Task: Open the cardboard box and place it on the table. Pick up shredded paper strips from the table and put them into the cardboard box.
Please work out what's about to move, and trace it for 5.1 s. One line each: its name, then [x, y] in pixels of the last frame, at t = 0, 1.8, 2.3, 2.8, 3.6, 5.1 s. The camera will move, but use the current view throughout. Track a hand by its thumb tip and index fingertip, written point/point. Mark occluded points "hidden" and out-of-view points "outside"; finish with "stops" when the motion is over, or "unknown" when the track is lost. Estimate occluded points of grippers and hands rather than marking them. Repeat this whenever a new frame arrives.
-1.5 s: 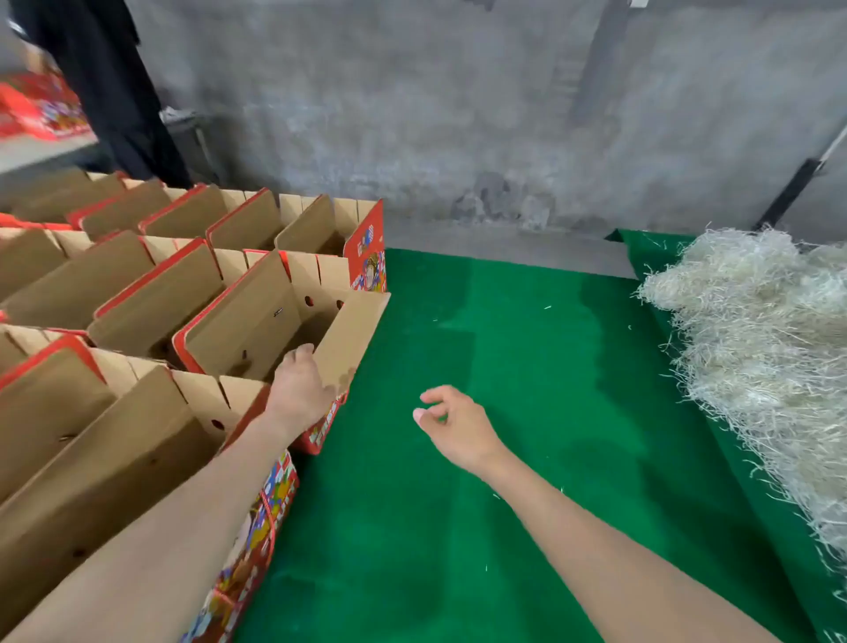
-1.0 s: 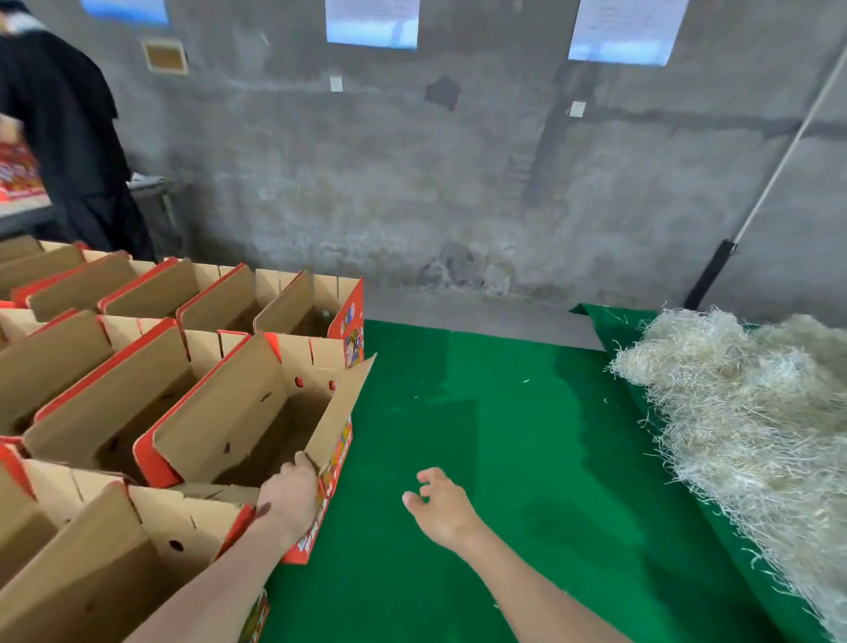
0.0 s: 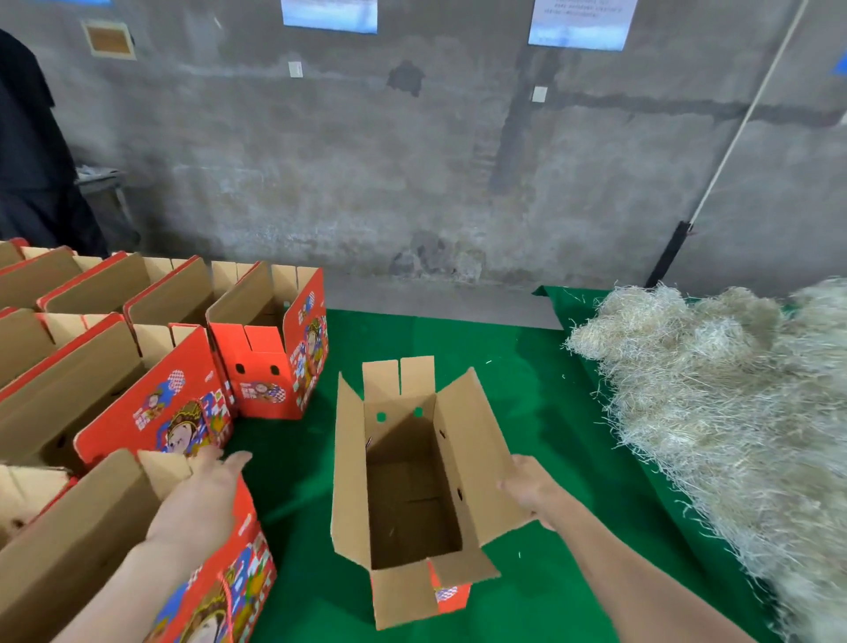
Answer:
red printed cardboard fruit box: [413, 497] [553, 621] [575, 637] [532, 635] outside [609, 608]
left hand: [200, 503]/[240, 439] outside unknown
right hand: [499, 481]/[490, 477] [655, 639]/[662, 640] [721, 607]/[696, 561] outside outside outside

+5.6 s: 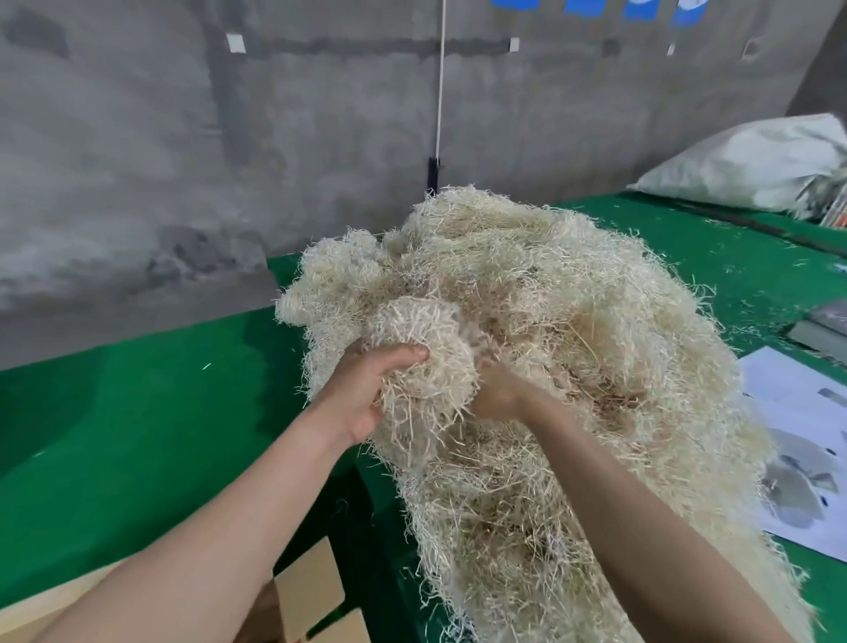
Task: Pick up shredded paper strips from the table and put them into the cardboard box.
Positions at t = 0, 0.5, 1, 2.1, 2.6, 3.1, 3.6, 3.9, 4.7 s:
bunch of shredded paper strips: [421, 365] [485, 375] [473, 433] [352, 427] [161, 478] outside outside outside outside
left hand: [427, 350]/[427, 345] [469, 333]/[463, 333] [497, 408]/[490, 388] [377, 446]/[331, 365] [191, 474]/[168, 409] outside outside outside/[61, 642] outside
right hand: [460, 407]/[462, 395] [526, 435]/[527, 446] [588, 378]/[577, 371] [411, 386]/[398, 371] [531, 376]/[537, 373] [248, 617]/[290, 526] [40, 566]/[72, 558] outside outside

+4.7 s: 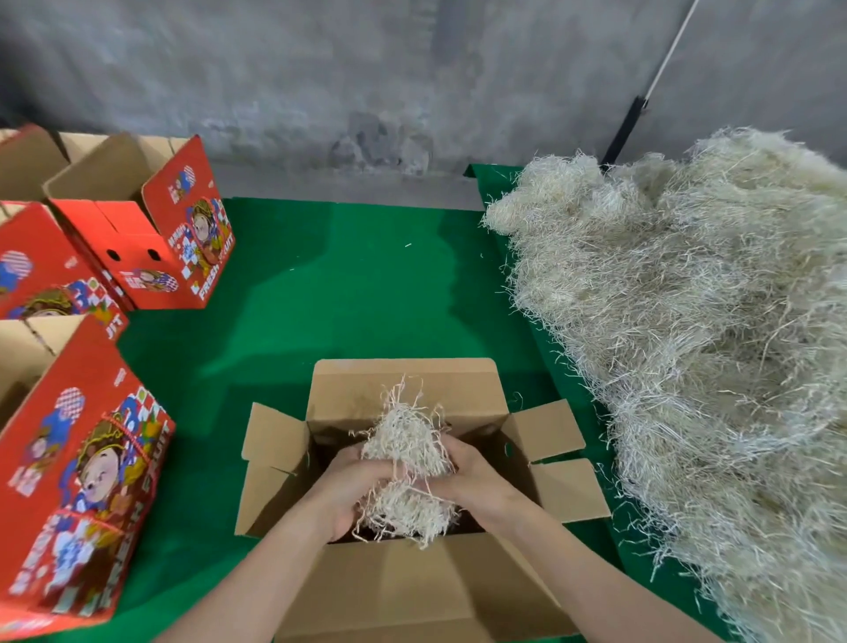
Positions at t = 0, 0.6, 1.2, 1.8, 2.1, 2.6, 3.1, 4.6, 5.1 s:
left hand: [411, 476]/[397, 454] [394, 452]/[385, 445] [394, 446]/[385, 442] [399, 463]/[383, 448] [405, 451]/[389, 434] [395, 455]/[381, 444] [387, 456]/[379, 437] [400, 461]/[373, 438] [412, 454]/[366, 433]
right hand: [407, 485]/[412, 440] [460, 444]/[454, 429] [466, 443]/[490, 420] [462, 449]/[456, 406] [458, 440]/[464, 445] [427, 454]/[452, 412] [442, 455]/[444, 416] [401, 457]/[414, 417] [409, 462]/[416, 426]

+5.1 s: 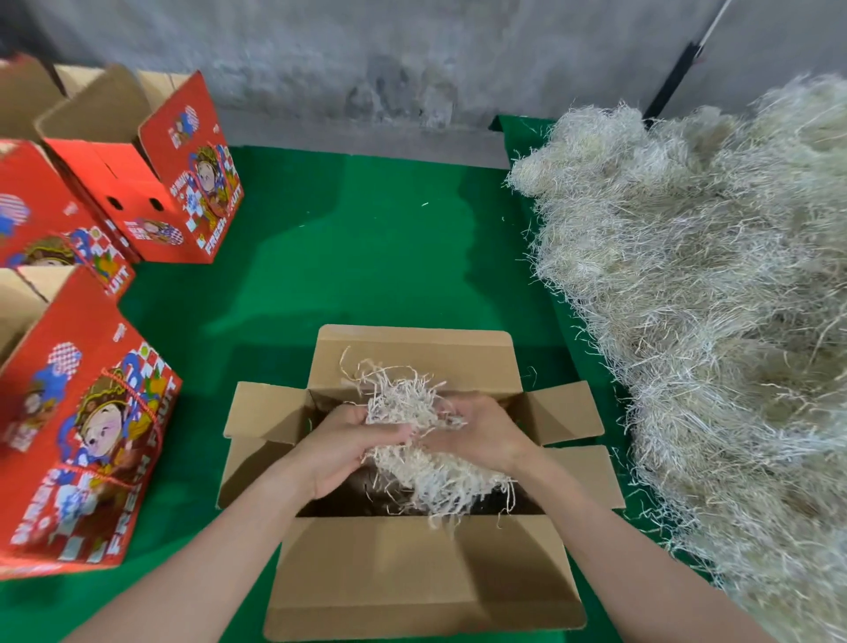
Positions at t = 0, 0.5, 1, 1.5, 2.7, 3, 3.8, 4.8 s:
bunch of shredded paper strips: [423, 447] [428, 452] [417, 453] [417, 438] [412, 455] [415, 462] [413, 470] [412, 477]
left hand: [416, 432]/[370, 404] [392, 479]/[381, 396] [405, 451]/[380, 419] [383, 445]/[371, 427] [375, 453]/[341, 404] [390, 455]/[389, 410] [363, 465]/[384, 453] [347, 495]/[344, 501]
right hand: [413, 439]/[423, 400] [429, 429]/[436, 397] [465, 463]/[456, 421] [498, 419]/[499, 410] [511, 447]/[477, 429] [509, 455]/[473, 429] [417, 482]/[393, 467] [411, 469]/[391, 456]

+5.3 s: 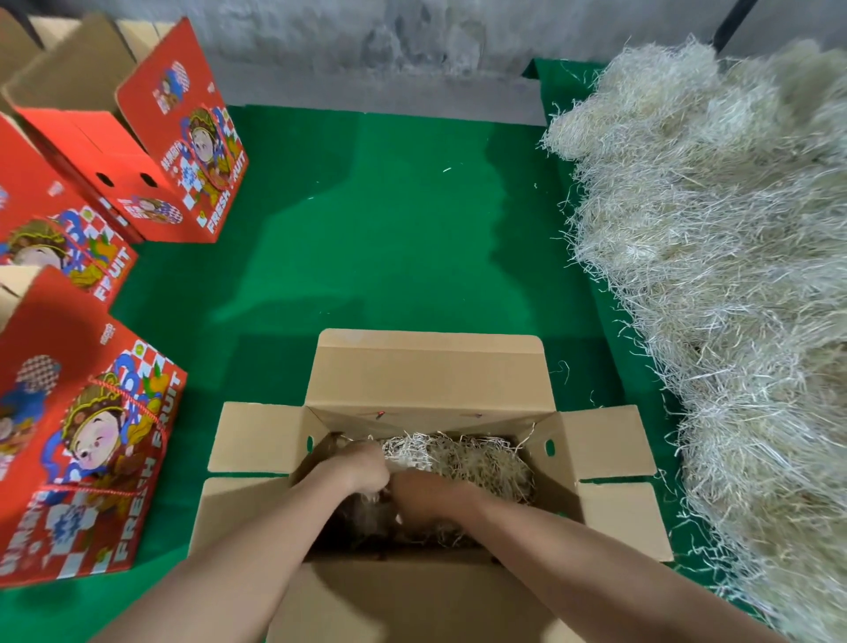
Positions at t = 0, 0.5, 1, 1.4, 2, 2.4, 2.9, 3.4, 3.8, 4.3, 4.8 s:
bunch of shredded paper strips: [430, 483] [431, 489] [428, 491] [425, 489] [431, 496] [424, 483] [424, 485] [423, 492] [426, 495] stops
left hand: [370, 469]/[371, 471] [345, 465]/[364, 438] [355, 461]/[366, 449] [382, 476]/[371, 456] [359, 462]/[382, 428] [358, 486]/[375, 458] [366, 522]/[370, 532] [349, 483]/[384, 446] [357, 464]/[379, 451] [361, 512]/[350, 533] [354, 487]/[390, 449]
right hand: [398, 514]/[391, 504] [407, 532]/[421, 520] [420, 525]/[427, 524] [392, 512]/[401, 497] [453, 468]/[447, 470] [487, 512]/[466, 477] [475, 529]/[439, 518] [488, 502]/[446, 458] [476, 520]/[474, 514] [475, 531]/[472, 517] [481, 496]/[451, 471]

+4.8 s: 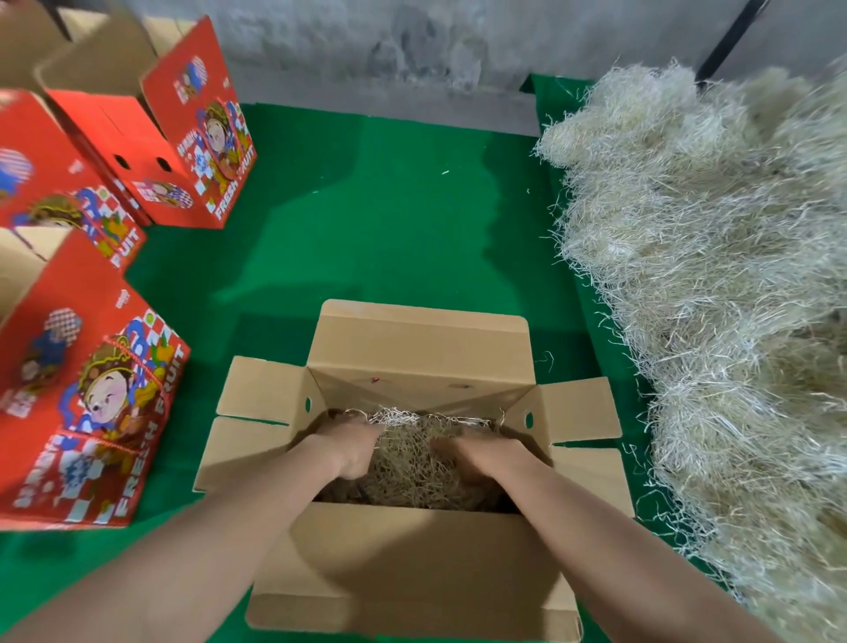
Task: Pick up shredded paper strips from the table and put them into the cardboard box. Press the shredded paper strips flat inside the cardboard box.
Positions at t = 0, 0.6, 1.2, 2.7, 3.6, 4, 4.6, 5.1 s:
red printed cardboard fruit box: [420, 456] [418, 471] [425, 431] [460, 298] [517, 197] [528, 173] [525, 187] [525, 187]
bunch of shredded paper strips: [414, 460] [511, 184] stops
left hand: [347, 452]/[382, 421] [395, 505]/[391, 496] [349, 391]/[369, 383] [427, 307]/[430, 277] [477, 249]/[491, 207] [497, 207]/[502, 180] [390, 278]/[393, 252] outside
right hand: [465, 465]/[439, 444] [473, 394]/[460, 353] [512, 426]/[508, 431] [448, 385]/[457, 379] [527, 244]/[512, 222] [520, 224]/[518, 198] [452, 241]/[447, 235] [164, 296]/[164, 288]

